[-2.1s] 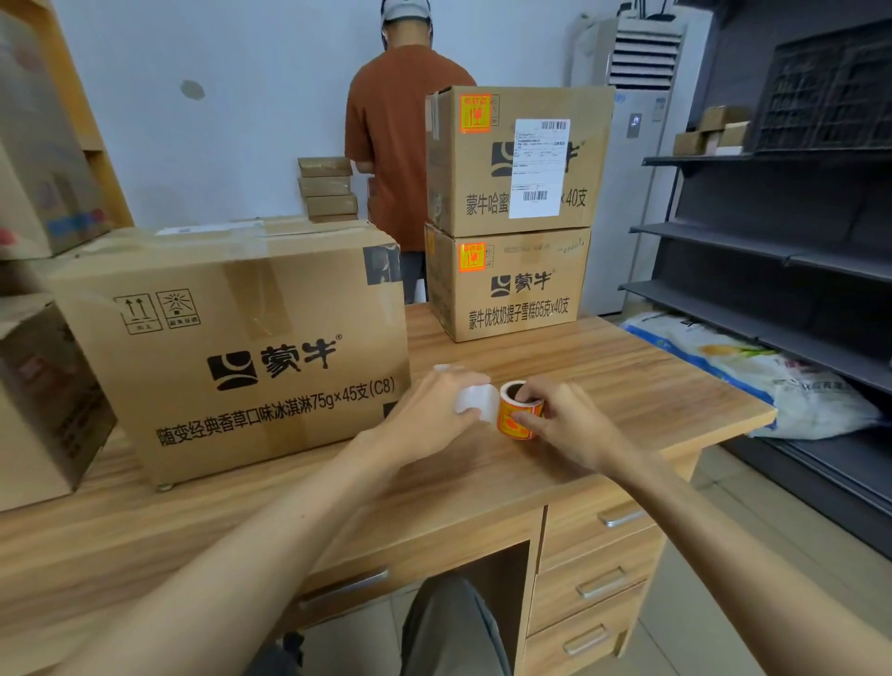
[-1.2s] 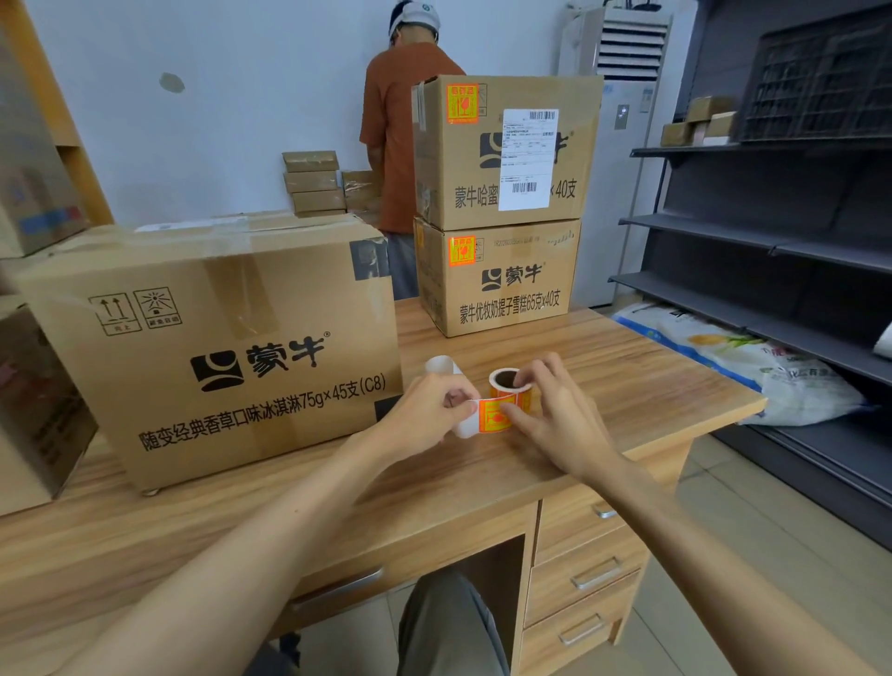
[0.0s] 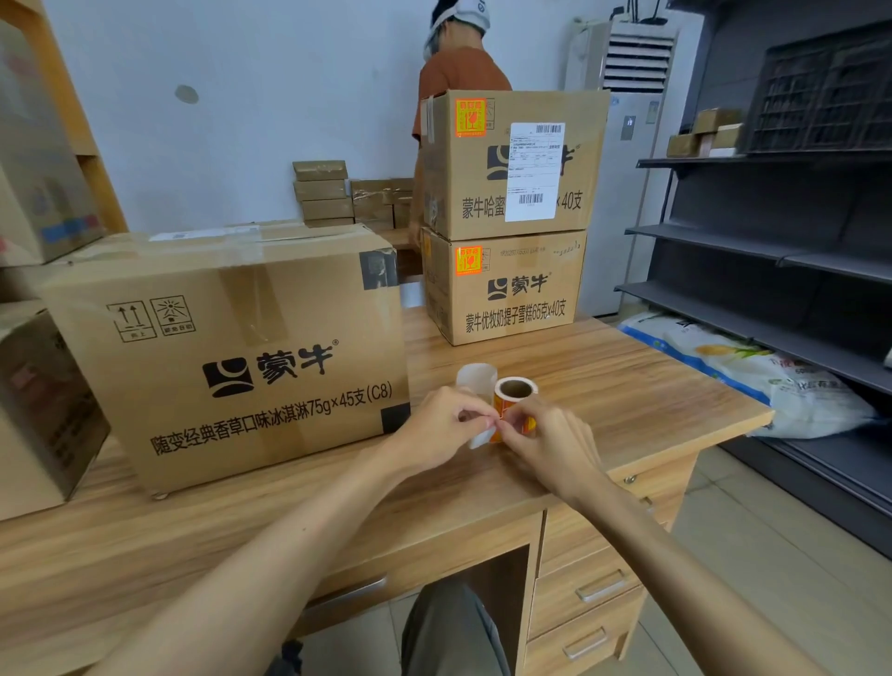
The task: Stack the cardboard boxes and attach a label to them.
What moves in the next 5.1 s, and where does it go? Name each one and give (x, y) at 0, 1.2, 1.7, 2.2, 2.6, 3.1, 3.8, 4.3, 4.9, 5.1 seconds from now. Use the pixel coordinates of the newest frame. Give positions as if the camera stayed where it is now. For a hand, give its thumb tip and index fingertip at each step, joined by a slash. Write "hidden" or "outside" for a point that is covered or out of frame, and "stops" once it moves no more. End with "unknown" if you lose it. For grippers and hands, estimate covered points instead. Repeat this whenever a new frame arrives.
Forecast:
orange fragile label: (502, 424) (549, 425) (536, 415) (438, 368) (341, 350) (191, 357) (99, 319) stops
left hand: (489, 415)/(499, 420) (487, 404)/(497, 408) (495, 375)/(494, 380) (436, 355)/(435, 373) (320, 342)/(325, 356) (163, 349)/(173, 356) (70, 305)/(76, 317) (76, 301)/(80, 314) (82, 302)/(54, 316) (72, 294)/(46, 259)
right hand: (496, 420)/(508, 426) (572, 425)/(570, 436) (539, 399)/(553, 416) (455, 387)/(461, 393) (368, 344)/(379, 359) (213, 349)/(220, 357) (116, 299)/(128, 312) (115, 294)/(134, 309) (130, 297)/(157, 313) (131, 292)/(167, 271)

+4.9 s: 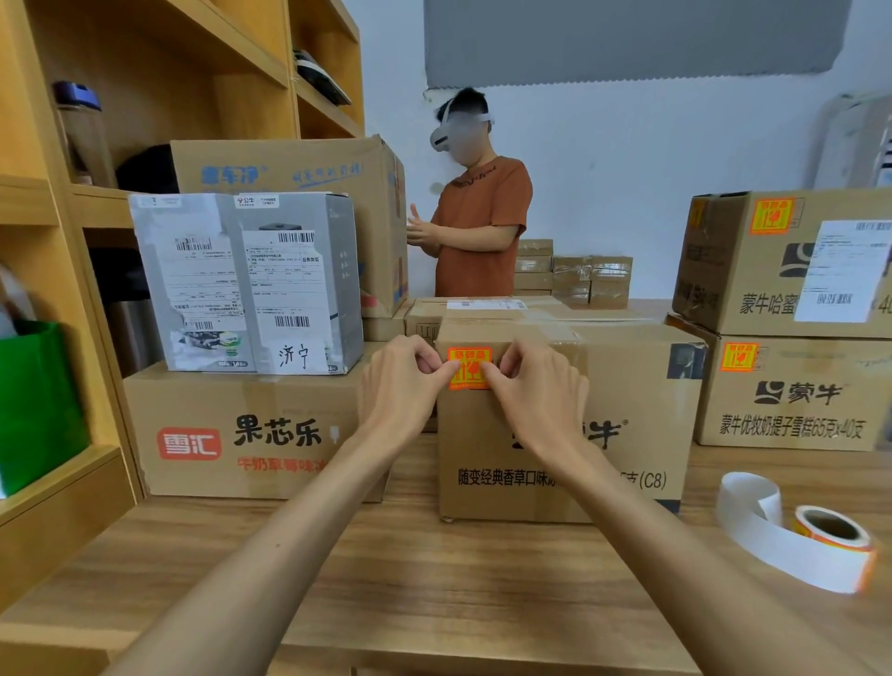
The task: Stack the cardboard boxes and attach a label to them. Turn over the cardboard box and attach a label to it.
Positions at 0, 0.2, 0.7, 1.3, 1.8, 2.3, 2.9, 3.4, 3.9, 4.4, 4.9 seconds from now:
Mengniu 75g×45 cardboard box with black corner tape: (566, 420) (566, 420) (566, 420) (566, 420) (566, 420) (566, 420) (600, 438) (592, 459) (573, 460) (601, 450) (601, 451)
orange fragile label: (468, 368) (471, 370) (470, 372) (470, 368) (469, 372) (470, 370) (541, 407) (607, 415) hidden hidden hidden
left hand: (457, 357)/(439, 364) (460, 351)/(444, 324) (456, 354)/(448, 341) (473, 385)/(447, 346) (456, 357)/(447, 352) (459, 379)/(450, 346) (468, 316)/(448, 294) (467, 349)/(469, 323) (494, 394)/(485, 359) (524, 385)/(524, 345) (762, 469)/(755, 448)
right hand: (489, 358)/(506, 374) (491, 354)/(518, 342) (481, 361)/(507, 349) (475, 385)/(507, 349) (489, 354)/(509, 349) (488, 387)/(507, 348) (552, 413)/(592, 384) (577, 437)/(623, 356) (671, 412)/(661, 360) (704, 400)/(689, 350) (783, 466)/(799, 464)

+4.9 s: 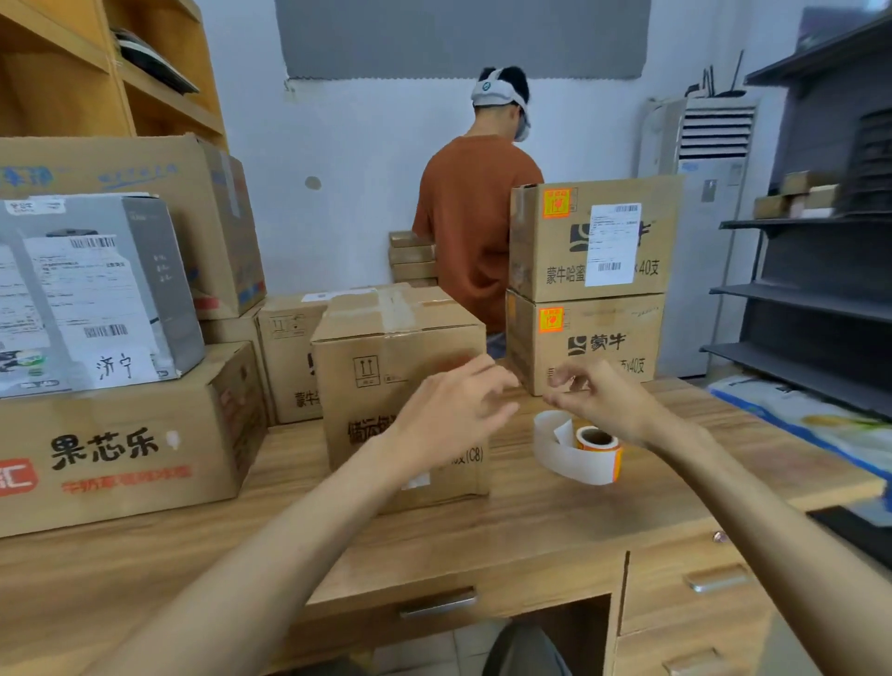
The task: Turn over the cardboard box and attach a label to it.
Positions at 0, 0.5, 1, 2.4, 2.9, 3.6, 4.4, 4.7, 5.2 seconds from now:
orange fragile label: hidden hidden (597, 470) (594, 474) (593, 477) (598, 475) (628, 477) (638, 460) (566, 422)
left hand: (512, 399)/(511, 385) (586, 461)/(583, 451) (550, 449)/(546, 458) (579, 458)/(587, 465) (582, 460)/(599, 463) (585, 459)/(593, 463) (572, 454)/(578, 455) (569, 447)/(573, 443) (563, 392)/(562, 409)
right hand: (544, 397)/(556, 393) (630, 464)/(612, 451) (599, 461)/(598, 448) (581, 472)/(599, 478) (585, 467)/(596, 478) (594, 466)/(597, 475) (649, 479)/(652, 489) (656, 465)/(663, 474) (576, 429)/(589, 439)

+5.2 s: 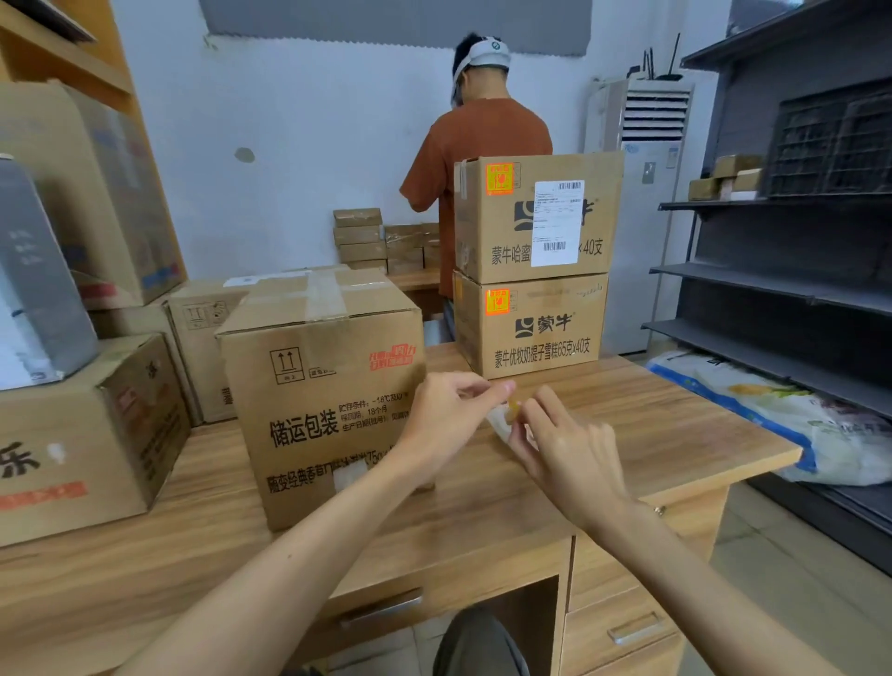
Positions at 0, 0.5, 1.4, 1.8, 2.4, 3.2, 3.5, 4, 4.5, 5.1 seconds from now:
orange fragile label: (511, 411) (379, 384) (268, 365) stops
left hand: (509, 380)/(507, 398) (366, 383)/(363, 391) (247, 359)/(249, 363) (245, 352)/(243, 364) (247, 353)/(243, 367) (251, 332)/(236, 322) (255, 333)/(233, 329) (236, 336)/(235, 329) (248, 369)/(234, 329) (261, 378)/(230, 328)
right hand: (522, 418)/(535, 428) (411, 383)/(428, 389) (290, 356)/(296, 369) (286, 351)/(291, 361) (288, 348)/(296, 361) (274, 338)/(311, 321) (266, 334)/(312, 324) (279, 332)/(310, 324) (283, 368)/(315, 328) (275, 377)/(315, 325)

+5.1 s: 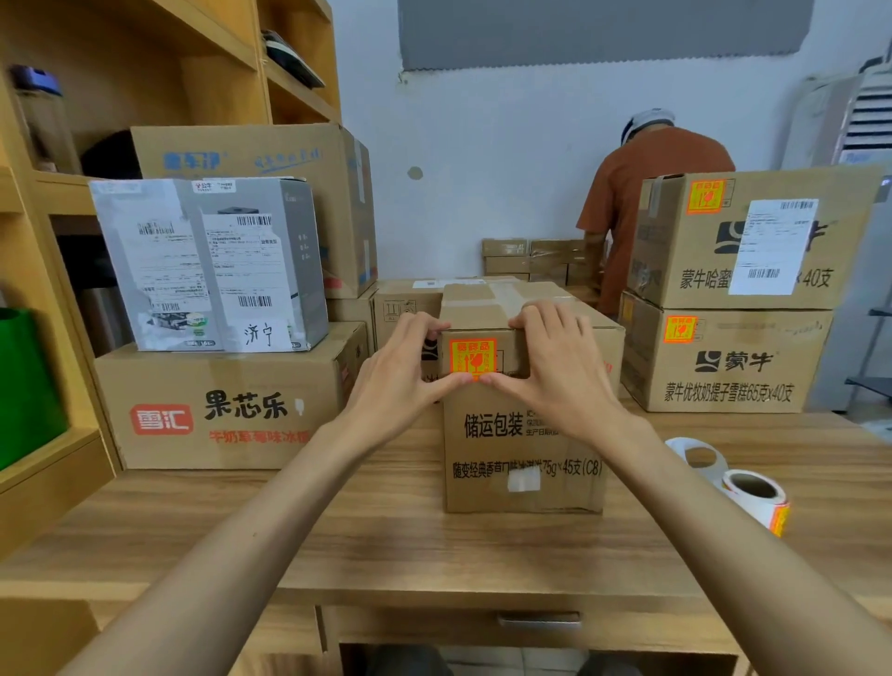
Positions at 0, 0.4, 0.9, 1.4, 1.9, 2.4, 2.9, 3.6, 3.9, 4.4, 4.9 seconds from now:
Mengniu 75g×45 cardboard box with black corner tape: (528, 406) (528, 406) (528, 406) (480, 414) (506, 414) (509, 408) (510, 403) (698, 338) (812, 347) (844, 369) (797, 393)
orange fragile label: hidden hidden hidden hidden (507, 375) (487, 371) (427, 351) (603, 267) (712, 274) (763, 306) (723, 338)
orange fragile label: (472, 358) (473, 360) (472, 358) (416, 359) (391, 346) (388, 340) hidden hidden hidden hidden hidden
left hand: (470, 373)/(446, 326) (458, 352)/(452, 331) (459, 371)/(451, 322) (399, 368)/(400, 315) (416, 369)/(399, 350) (485, 427)/(412, 356) (440, 426)/(401, 362) (608, 356)/(580, 291) (720, 361)/(675, 294) (782, 379)/(717, 311) (729, 410)/(685, 346)
right hand: (481, 374)/(517, 331) (497, 348)/(518, 331) (493, 376)/(516, 329) (536, 364)/(549, 324) (597, 335)/(615, 300) (609, 346)/(621, 352) (587, 400)/(606, 379) (806, 333)/(827, 317) outside outside outside

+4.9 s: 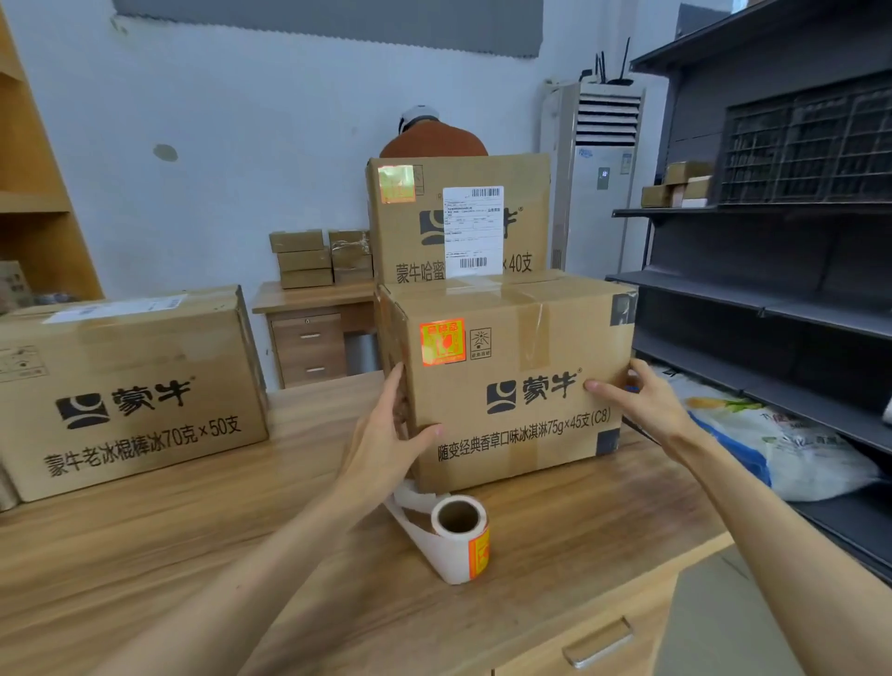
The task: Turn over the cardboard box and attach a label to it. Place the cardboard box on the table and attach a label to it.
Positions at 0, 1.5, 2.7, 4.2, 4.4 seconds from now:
Mengniu 70g×50 cardboard box with white shipping label: (132, 396) (133, 387) (157, 430) (52, 555) (52, 555)
left hand: (443, 427)/(399, 359) outside outside (3, 435)/(21, 413) (320, 516)/(332, 491)
right hand: (585, 384)/(607, 370) (174, 335)/(207, 297) (229, 368)/(269, 338) (363, 480)/(375, 467) (437, 523)/(450, 512)

